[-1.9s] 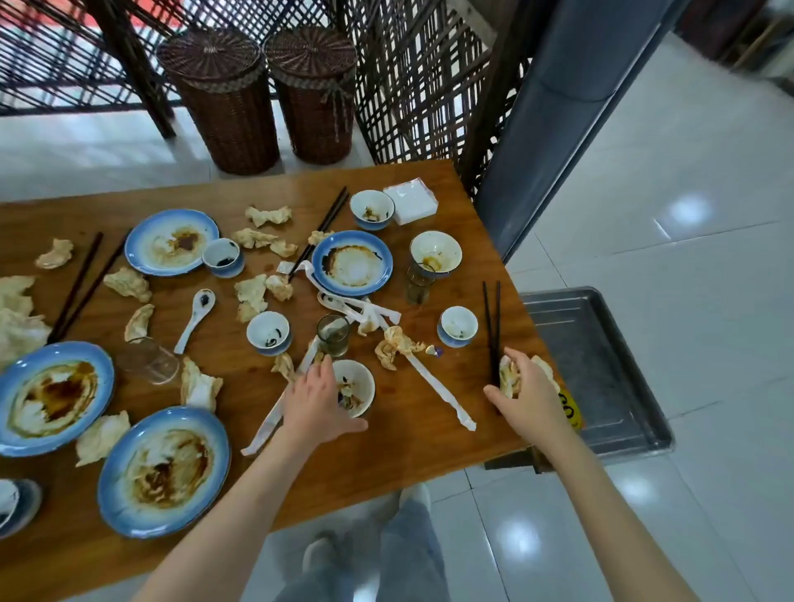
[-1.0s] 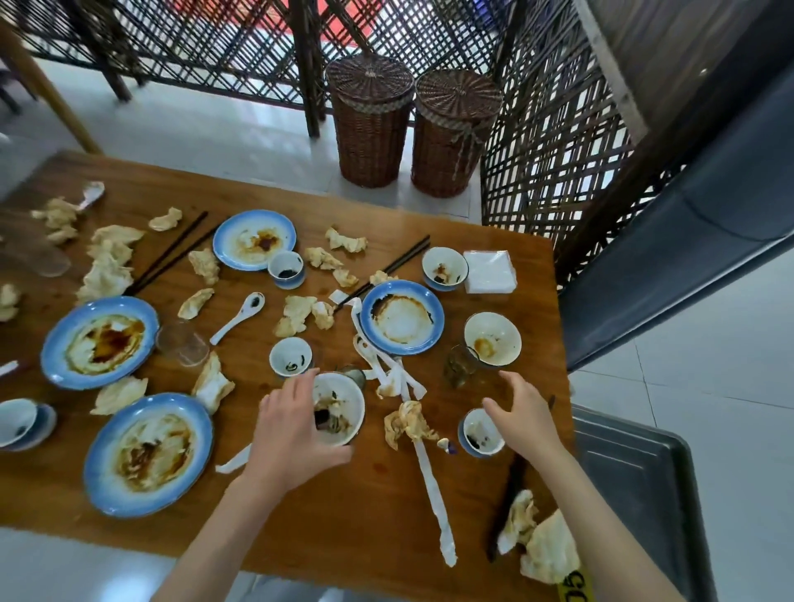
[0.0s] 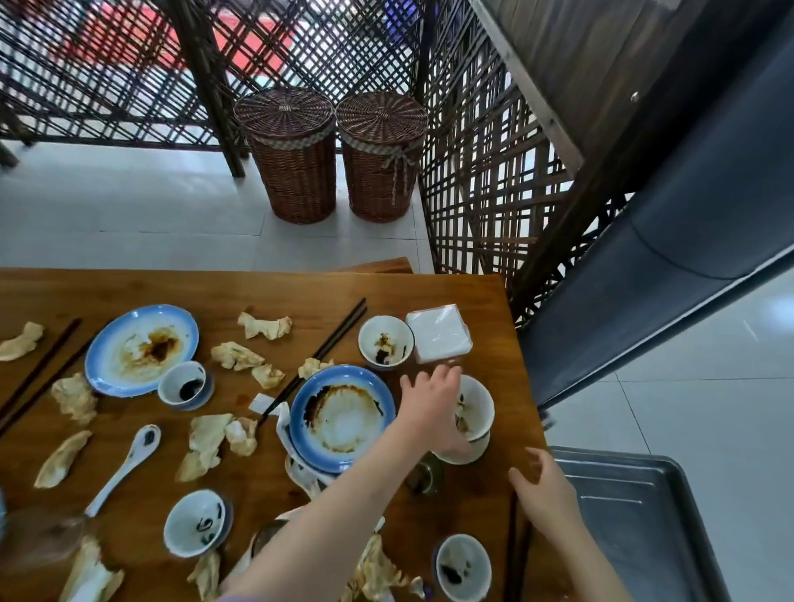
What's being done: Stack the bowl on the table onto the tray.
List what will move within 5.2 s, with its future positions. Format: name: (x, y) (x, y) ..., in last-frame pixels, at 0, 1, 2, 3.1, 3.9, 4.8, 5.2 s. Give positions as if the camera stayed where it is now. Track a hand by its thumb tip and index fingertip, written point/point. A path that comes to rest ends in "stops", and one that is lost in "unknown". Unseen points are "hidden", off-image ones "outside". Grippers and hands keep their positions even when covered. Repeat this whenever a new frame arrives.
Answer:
blue and white bowl with food scraps: (463, 408) (455, 424) (311, 385) outside outside outside outside
blue and white bowl: (464, 447) (454, 445) (304, 426) outside outside outside outside
left hand: (474, 444)/(459, 366) (414, 409)/(421, 408) (238, 394)/(270, 381) outside outside outside outside
right hand: (507, 464)/(522, 445) (504, 434)/(491, 426) (364, 380)/(349, 377) outside outside outside outside

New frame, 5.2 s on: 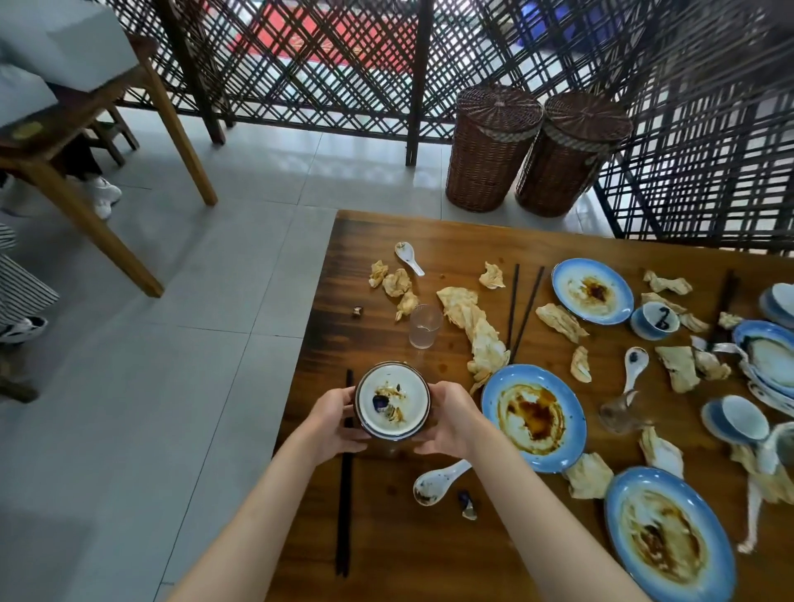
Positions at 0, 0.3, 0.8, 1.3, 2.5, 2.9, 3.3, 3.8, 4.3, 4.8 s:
blue and white bowl with food scraps: (393, 398) (396, 396) (509, 375) (677, 401) outside outside outside outside outside outside
blue and white bowl: (393, 426) (394, 424) (505, 405) (677, 434) outside outside outside outside outside outside
blue and white bowl: (393, 433) (394, 431) (503, 414) (675, 444) outside outside outside outside outside outside
blue and white bowl: (780, 303) (780, 303) (780, 303) (780, 303) (780, 303) (780, 303) (780, 303) (780, 303) (793, 323) outside
left hand: (349, 397)/(364, 393) (359, 393)/(377, 390) (466, 363)/(486, 365) (639, 390)/(657, 397) outside outside outside (793, 279)/outside (786, 284)/outside outside
right hand: (428, 395)/(409, 398) (430, 393)/(415, 394) (549, 379)/(536, 379) (720, 398)/(700, 400) outside outside outside outside outside outside

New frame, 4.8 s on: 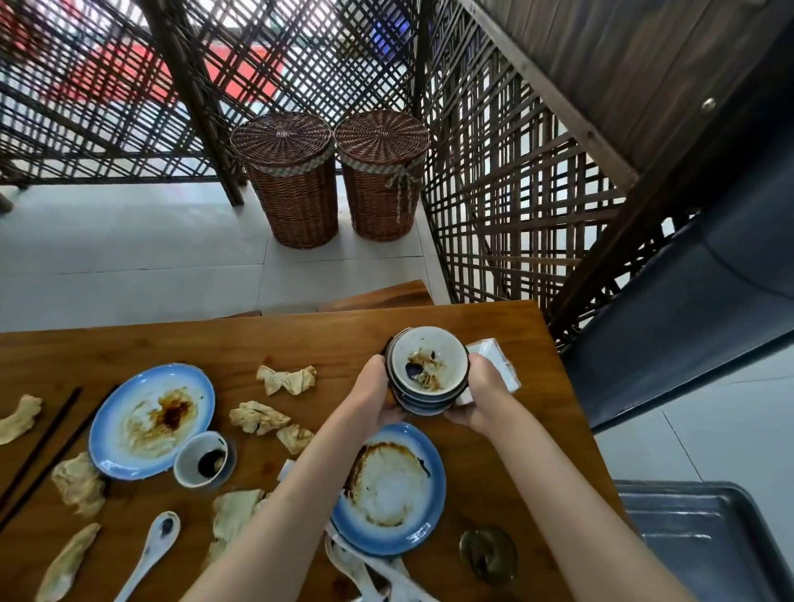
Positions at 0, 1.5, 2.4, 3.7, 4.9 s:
blue and white bowl with food scraps: (429, 361) outside (715, 539) (656, 513) (651, 510)
blue and white bowl: (427, 395) outside (721, 572) (661, 541) (656, 537)
blue and white bowl: (426, 405) outside (724, 579) (662, 547) (658, 543)
blue and white bowl: (424, 412) outside (723, 583) (664, 551) (661, 550)
left hand: (389, 365)/(412, 370) outside (671, 534)/(697, 537) (623, 514)/(639, 517) (622, 515)/(641, 516)
right hand: (457, 361)/(438, 364) outside (737, 529)/(728, 538) (676, 510)/(671, 520) (676, 492)/(651, 503)

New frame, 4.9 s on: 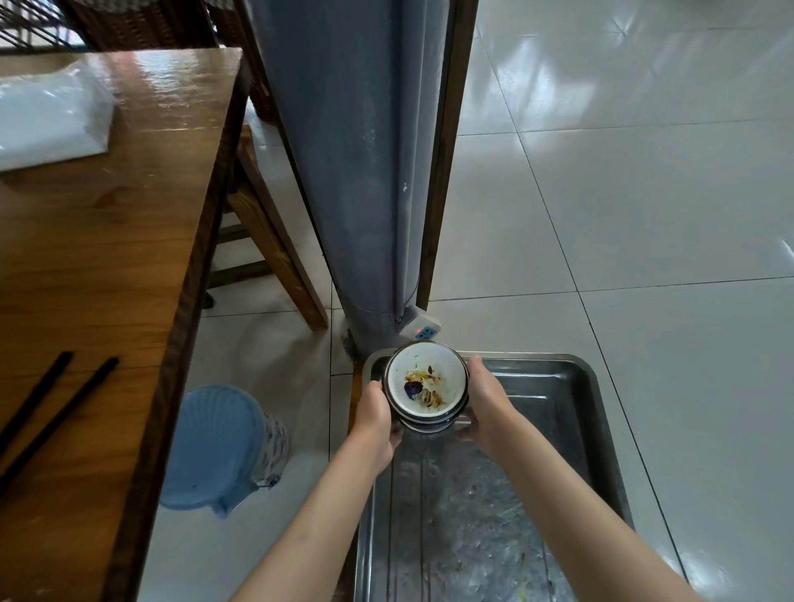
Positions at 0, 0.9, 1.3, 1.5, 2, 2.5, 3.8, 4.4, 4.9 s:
left hand: (384, 386)/(407, 386) (242, 341)/(260, 320) unknown
right hand: (472, 358)/(451, 378) (472, 343)/(486, 311) unknown

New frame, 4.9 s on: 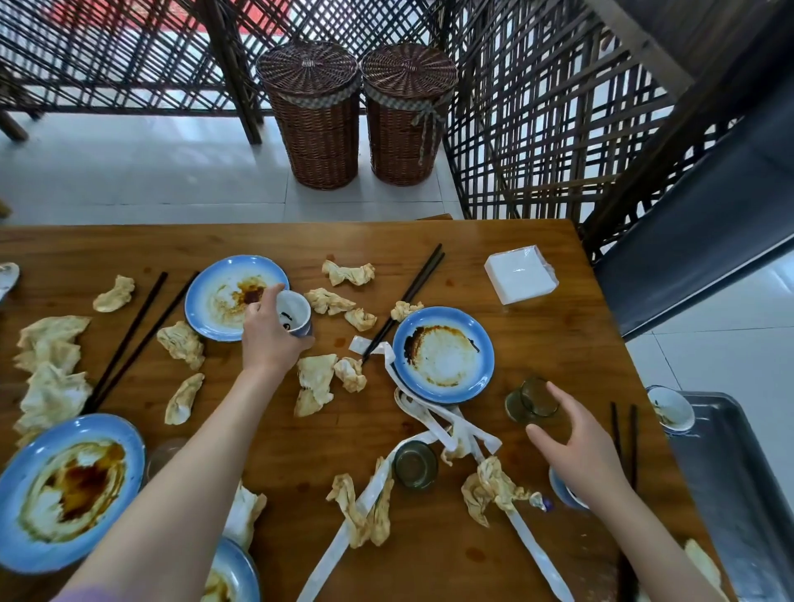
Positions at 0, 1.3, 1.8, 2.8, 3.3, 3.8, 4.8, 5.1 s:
small blue and white cup: (292, 310) (323, 364) (158, 408) outside outside outside outside outside
small blue and white cup: (299, 329) (341, 387) (196, 429) outside outside outside outside outside
small blue and white cup: (567, 488) (573, 462) (462, 469) outside outside outside outside outside
left hand: (316, 338)/(283, 286) (370, 403)/(314, 326) (215, 444)/(150, 366) outside outside outside outside outside
right hand: (525, 422)/(545, 380) (552, 494)/(572, 429) (430, 506)/(467, 426) outside outside outside outside outside

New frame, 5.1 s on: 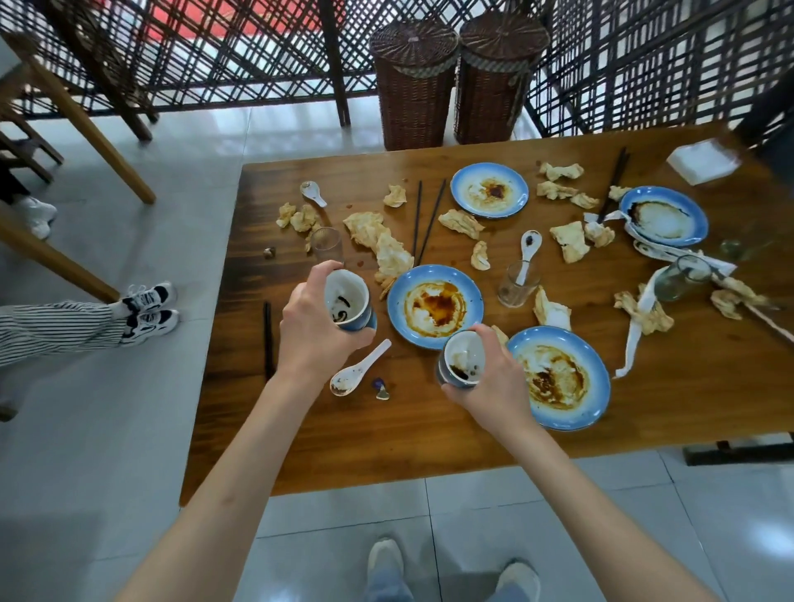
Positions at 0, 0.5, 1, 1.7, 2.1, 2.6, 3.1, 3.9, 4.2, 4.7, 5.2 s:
small blue and white cup: (345, 297) (563, 283) outside outside outside outside outside outside outside outside outside
small blue and white cup: (357, 320) (570, 311) outside outside outside outside hidden hidden hidden hidden hidden
small blue and white cup: (464, 356) (677, 352) outside outside outside outside outside outside stops
small blue and white cup: (452, 375) (648, 369) outside outside outside outside outside outside outside outside outside
left hand: (374, 328)/(340, 263) (588, 321)/(561, 249) outside outside outside outside outside outside outside outside outside
right hand: (440, 384)/(467, 328) (637, 379)/(683, 319) outside outside outside outside outside outside outside outside outside

